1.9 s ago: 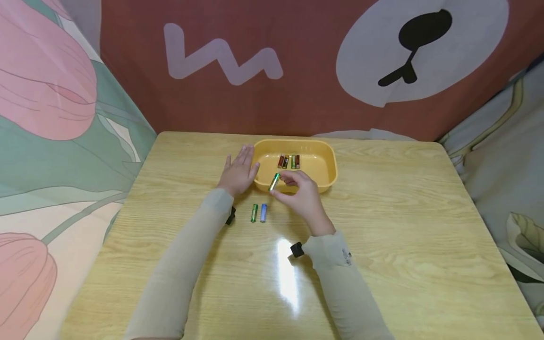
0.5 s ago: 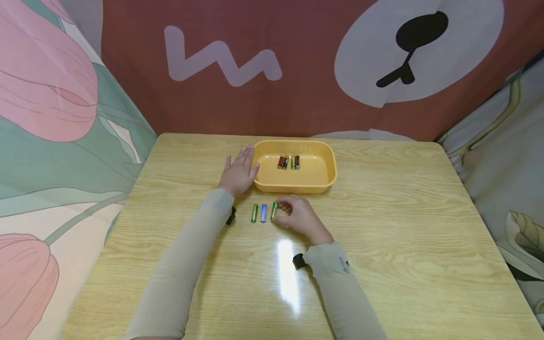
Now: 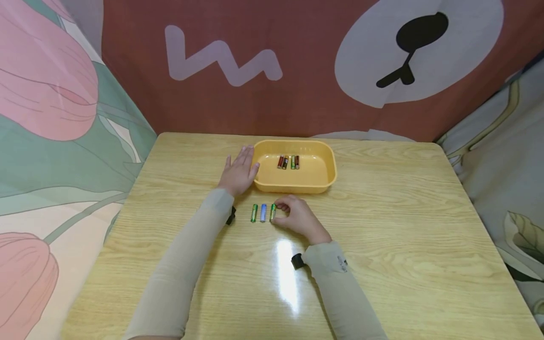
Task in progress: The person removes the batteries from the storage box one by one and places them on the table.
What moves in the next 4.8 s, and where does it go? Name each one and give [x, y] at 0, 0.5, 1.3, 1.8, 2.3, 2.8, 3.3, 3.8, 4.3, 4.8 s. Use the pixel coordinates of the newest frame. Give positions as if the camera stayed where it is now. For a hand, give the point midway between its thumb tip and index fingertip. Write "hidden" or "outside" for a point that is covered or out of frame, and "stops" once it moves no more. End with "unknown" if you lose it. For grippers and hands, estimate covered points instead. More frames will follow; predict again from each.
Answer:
right hand: [275, 214] [274, 214] [274, 212] [277, 201] [287, 178] [283, 162] [282, 153] [282, 157] [282, 159] [281, 161]

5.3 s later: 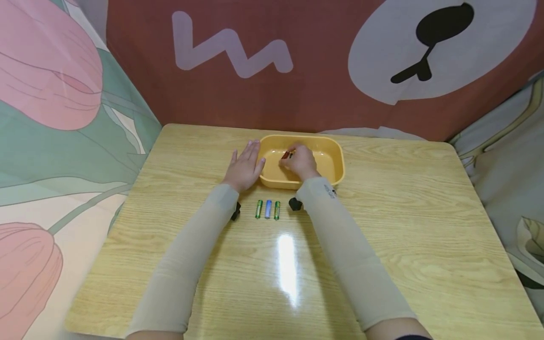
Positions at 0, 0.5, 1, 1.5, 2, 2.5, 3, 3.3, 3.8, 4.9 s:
red battery: [286, 155] [285, 148] [287, 145] [288, 150] [290, 162] [293, 176] [292, 190] [291, 198] [290, 204] [287, 212]
right hand: [285, 157] [286, 148] [288, 144] [289, 151] [292, 163] [294, 177] [294, 191] [293, 200] [293, 206] [288, 214]

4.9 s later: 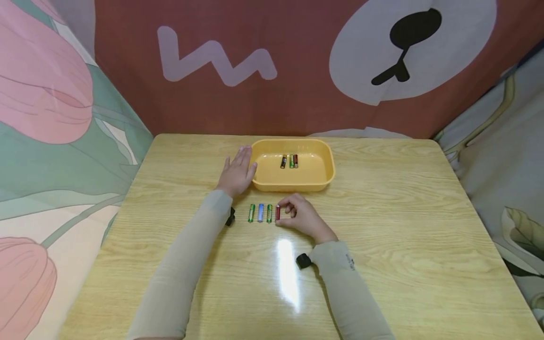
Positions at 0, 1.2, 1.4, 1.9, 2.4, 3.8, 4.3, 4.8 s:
right hand: [279, 215] [282, 211] [283, 208] [289, 181] [288, 156] [283, 158] stops

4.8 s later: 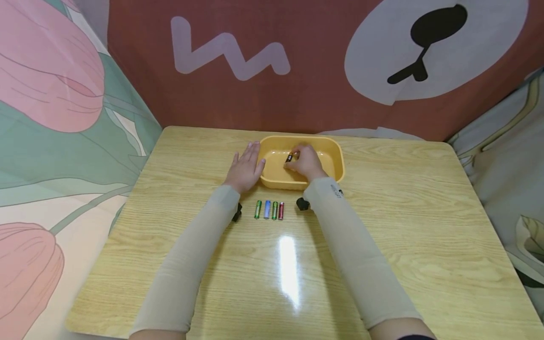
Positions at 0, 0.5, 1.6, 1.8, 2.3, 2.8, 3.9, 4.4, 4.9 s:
black and orange battery: [290, 158] [289, 151] [296, 152] [297, 154] [297, 163] [298, 171] [292, 199] [292, 205] [291, 208]
right hand: [290, 160] [290, 152] [297, 152] [298, 155] [299, 163] [301, 171] [295, 200] [294, 207] [293, 210]

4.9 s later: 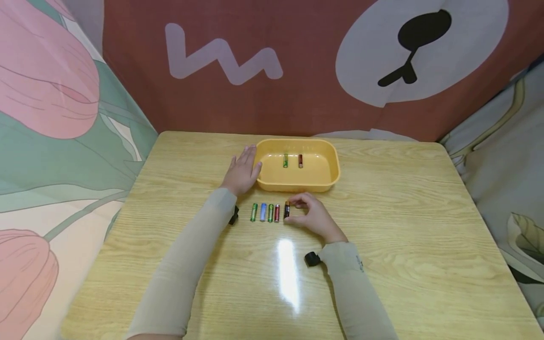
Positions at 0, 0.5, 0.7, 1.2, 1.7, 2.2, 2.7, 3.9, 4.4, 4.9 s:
right hand: [288, 212] [287, 215] [286, 216] [286, 215] [286, 215] [289, 206] [295, 190] [286, 149] [286, 156] [287, 157]

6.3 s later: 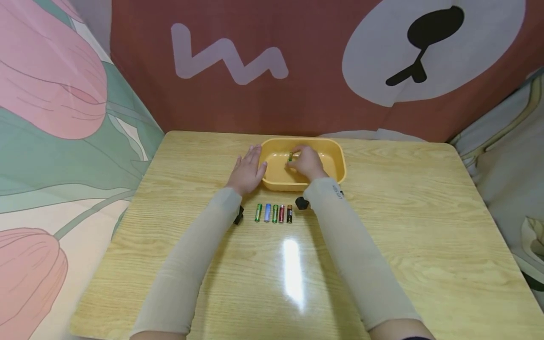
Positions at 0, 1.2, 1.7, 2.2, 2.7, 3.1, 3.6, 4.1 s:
yellow-green battery: [291, 157] [293, 161] [296, 168] [297, 175] [295, 188] [295, 197] [298, 205] [298, 208]
right hand: [291, 158] [294, 161] [298, 169] [300, 176] [299, 189] [298, 200] [300, 207] [301, 212]

